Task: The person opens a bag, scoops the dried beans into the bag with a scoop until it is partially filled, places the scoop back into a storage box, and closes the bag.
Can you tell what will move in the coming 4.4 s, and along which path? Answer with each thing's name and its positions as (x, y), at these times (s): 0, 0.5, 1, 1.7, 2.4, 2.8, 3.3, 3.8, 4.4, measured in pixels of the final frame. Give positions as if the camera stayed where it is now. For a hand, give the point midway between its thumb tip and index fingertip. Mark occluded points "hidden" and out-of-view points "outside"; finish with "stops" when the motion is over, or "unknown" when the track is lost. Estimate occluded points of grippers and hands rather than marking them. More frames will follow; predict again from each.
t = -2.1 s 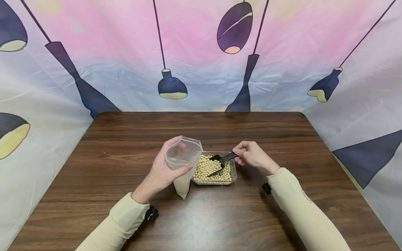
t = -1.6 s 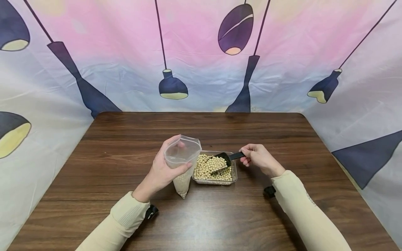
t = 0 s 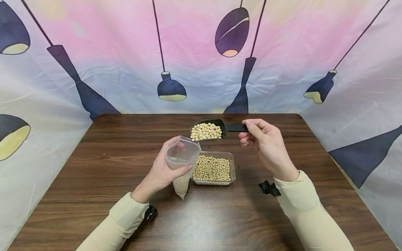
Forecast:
black plastic scoop: (213, 130) (209, 131) (209, 129) (209, 128) (208, 128) (221, 131) (232, 167) (234, 162) (227, 167)
right hand: (240, 123) (237, 122) (238, 120) (239, 119) (238, 122) (241, 125) (231, 154) (238, 149) (238, 157)

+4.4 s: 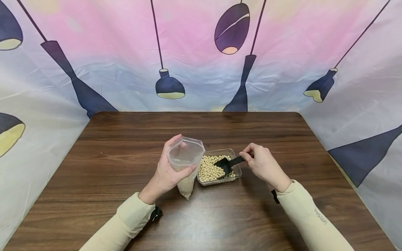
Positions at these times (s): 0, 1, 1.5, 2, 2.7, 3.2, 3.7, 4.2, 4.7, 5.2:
black plastic scoop: (225, 166) (216, 169) (220, 161) (226, 148) (220, 133) (209, 132) stops
right hand: (237, 156) (231, 162) (239, 157) (247, 147) (248, 131) (240, 126) (238, 123) (239, 122) stops

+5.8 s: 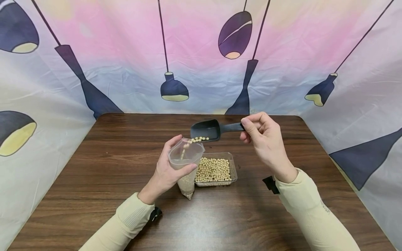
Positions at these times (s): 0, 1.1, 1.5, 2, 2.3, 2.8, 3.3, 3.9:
black plastic scoop: (210, 130) (232, 159) (229, 160) (222, 162) (216, 165) (213, 167) (218, 161) (229, 148)
right hand: (239, 122) (235, 146) (232, 148) (234, 151) (230, 158) (229, 161) (237, 158) (248, 147)

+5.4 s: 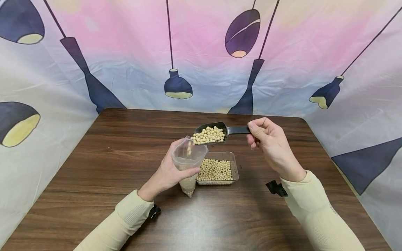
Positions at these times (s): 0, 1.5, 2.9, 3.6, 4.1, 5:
black plastic scoop: (215, 132) (214, 129) (230, 165) (228, 166) (219, 169) (214, 171)
right hand: (245, 126) (244, 121) (230, 154) (235, 156) (234, 161) (231, 166)

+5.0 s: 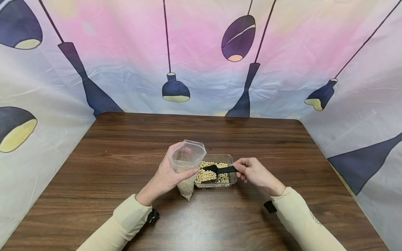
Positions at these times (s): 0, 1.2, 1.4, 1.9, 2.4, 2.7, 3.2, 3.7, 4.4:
black plastic scoop: (212, 173) (230, 146) (230, 140) (214, 135) (211, 134) (211, 134) (212, 132) (208, 136) (231, 159)
right hand: (229, 167) (247, 144) (247, 138) (239, 129) (239, 126) (239, 125) (242, 123) (240, 126) (232, 149)

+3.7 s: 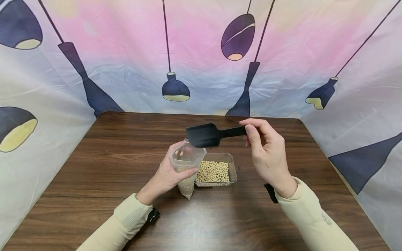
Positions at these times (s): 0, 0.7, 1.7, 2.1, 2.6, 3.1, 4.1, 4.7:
black plastic scoop: (208, 135) (231, 159) (214, 163) (211, 166) (214, 166) (223, 154) (217, 132) (212, 131)
right hand: (239, 125) (232, 148) (229, 156) (227, 159) (231, 158) (239, 149) (243, 125) (241, 120)

